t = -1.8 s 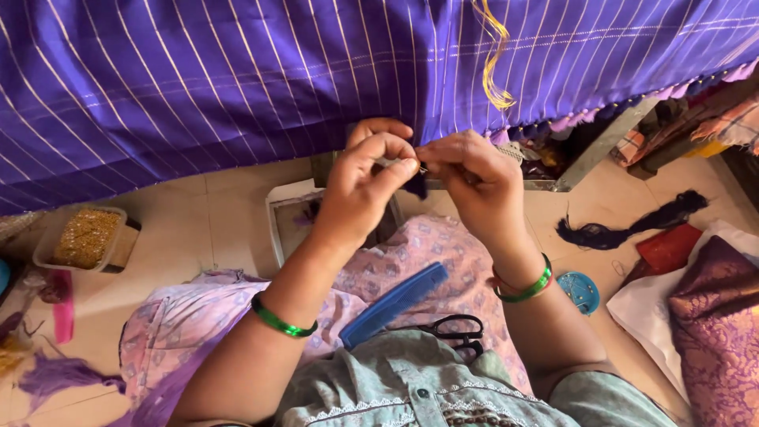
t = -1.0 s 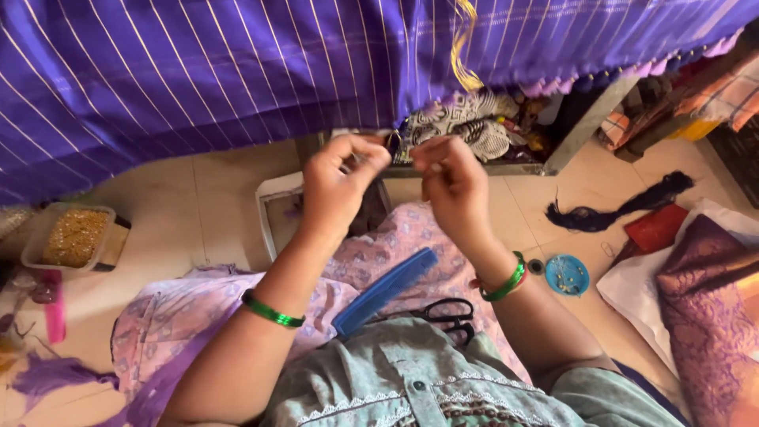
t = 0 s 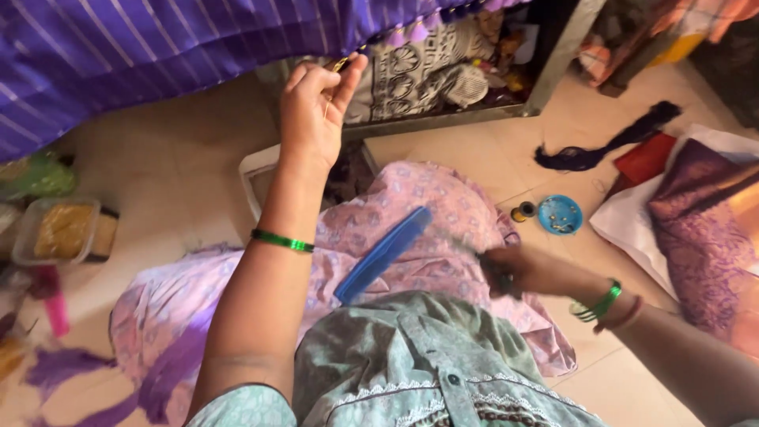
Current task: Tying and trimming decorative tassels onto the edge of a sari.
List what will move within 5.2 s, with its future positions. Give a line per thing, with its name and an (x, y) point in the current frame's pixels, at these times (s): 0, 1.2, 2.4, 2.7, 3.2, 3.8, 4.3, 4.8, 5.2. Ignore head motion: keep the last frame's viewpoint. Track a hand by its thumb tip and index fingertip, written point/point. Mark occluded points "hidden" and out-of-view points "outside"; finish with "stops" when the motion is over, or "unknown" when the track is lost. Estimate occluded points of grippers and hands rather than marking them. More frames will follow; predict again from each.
black-handled scissors: (477, 256) (477, 120) (438, 95) (452, 219) (421, 275) (421, 275) (421, 275) (413, 269) (449, 270)
purple striped sari with tassels: (273, 30) (284, 34) (280, 32) (276, 32) (276, 32) (268, 31) (274, 29) (254, 32) outside
short navy thread bunch on a needle: hidden (345, 88) (330, 109) (311, 132) (340, 128) (495, 187) (523, 230) stops
left hand: (332, 75)/(328, 76) (352, 62)/(358, 73) (342, 90)/(350, 91) (321, 121)/(332, 124) (327, 124)/(338, 122) (342, 49)/(362, 56) (398, 80)/(398, 82) (339, 52)/(363, 30) (358, 62)/(378, 35)
right hand: (502, 285)/(496, 279) (496, 168)/(510, 143) (465, 140)/(478, 110) (467, 247)/(458, 225) (364, 186)/(357, 176) (504, 214)/(505, 217) (535, 254)/(544, 258) (424, 296)/(417, 275) (481, 285)/(467, 267)

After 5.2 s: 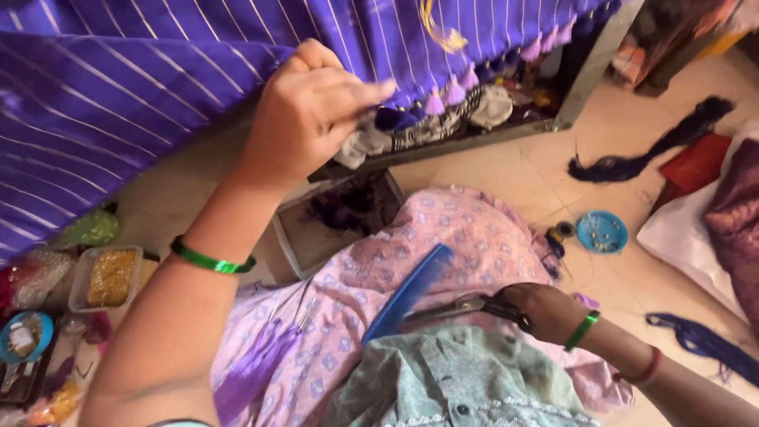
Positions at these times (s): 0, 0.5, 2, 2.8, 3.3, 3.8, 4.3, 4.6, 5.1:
black-handled scissors: (480, 305) (577, 110) (538, 93) (523, 94) (518, 98) (504, 101) (508, 103) (532, 98) (503, 113)
purple striped sari with tassels: (267, 47) (290, 1) (281, 10) (282, 5) outside outside (282, 6) (283, 7) (287, 10)
left hand: (368, 115)/(387, 89) (390, 70)/(393, 63) (387, 74)/(400, 61) (380, 79)/(391, 54) (368, 62)/(375, 51) (379, 72)/(384, 64) (380, 77)/(386, 68) (357, 72)/(364, 52) (372, 80)/(385, 74)
right hand: (516, 316)/(500, 297) (572, 189)/(597, 163) (555, 166)/(589, 122) (528, 165)/(550, 137) (523, 171)/(559, 138) (517, 169)/(552, 140) (523, 171)/(553, 140) (537, 167)/(558, 138) (519, 183)/(546, 146)

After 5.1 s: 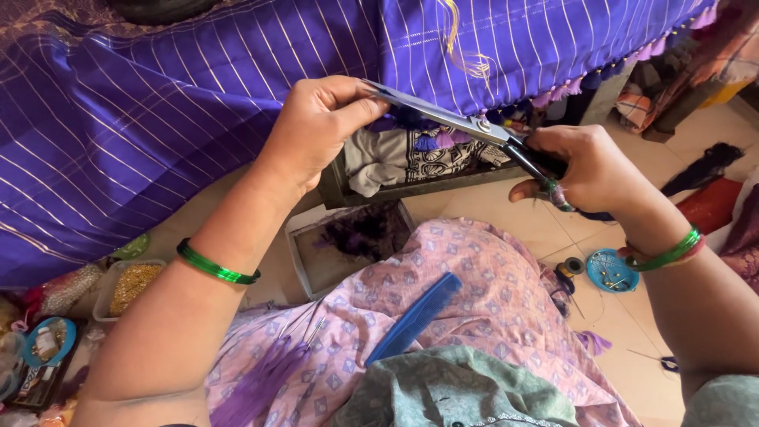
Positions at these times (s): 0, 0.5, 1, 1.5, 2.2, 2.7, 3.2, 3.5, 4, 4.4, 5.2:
black-handled scissors: (493, 133) (499, 135) (545, 184) (455, 331) (455, 332) (456, 310) (440, 321) (432, 324) (423, 325) (416, 344) (427, 350)
purple striped sari with tassels: (308, 50) (309, 51) (302, 74) (302, 101) (318, 113) (303, 117) (261, 125) (251, 144) (203, 170) (159, 193) (159, 193)
left hand: (379, 105)/(390, 100) (382, 110)/(392, 104) (383, 148)/(394, 137) (367, 150)/(373, 141) (388, 139)/(397, 142) (326, 124)/(345, 121) (31, 249)/(82, 235) outside (275, 323)/(271, 319) (368, 335)/(367, 331) (325, 280)/(330, 274)
right hand: (514, 196)/(537, 163) (523, 195)/(542, 163) (562, 241)/(562, 226) (495, 367)/(488, 338) (491, 363)/(477, 331) (502, 336)/(470, 308) (456, 308)/(445, 287) (435, 311)/(421, 289) (435, 324)/(426, 294) (433, 350)/(419, 337) (438, 310)/(429, 295)

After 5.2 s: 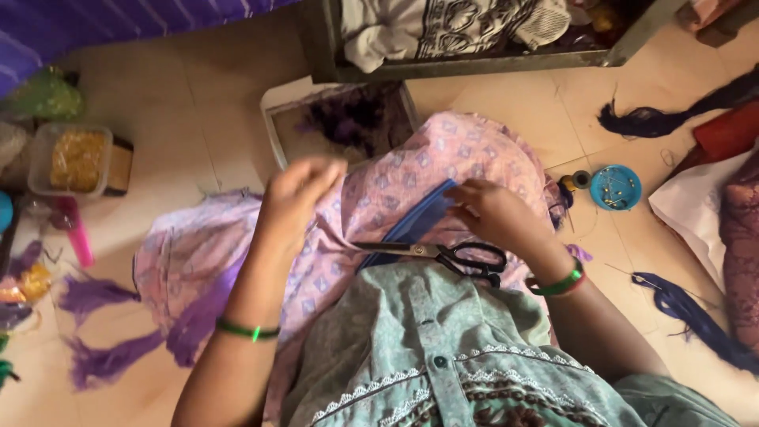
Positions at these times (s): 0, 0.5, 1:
black-handled scissors: (434, 253) (423, 238) (423, 235)
purple striped sari with tassels: (107, 21) outside outside
left hand: (332, 168)/(336, 161) outside outside
right hand: (452, 214)/(445, 196) (449, 240)/(448, 228) (470, 259)/(454, 239)

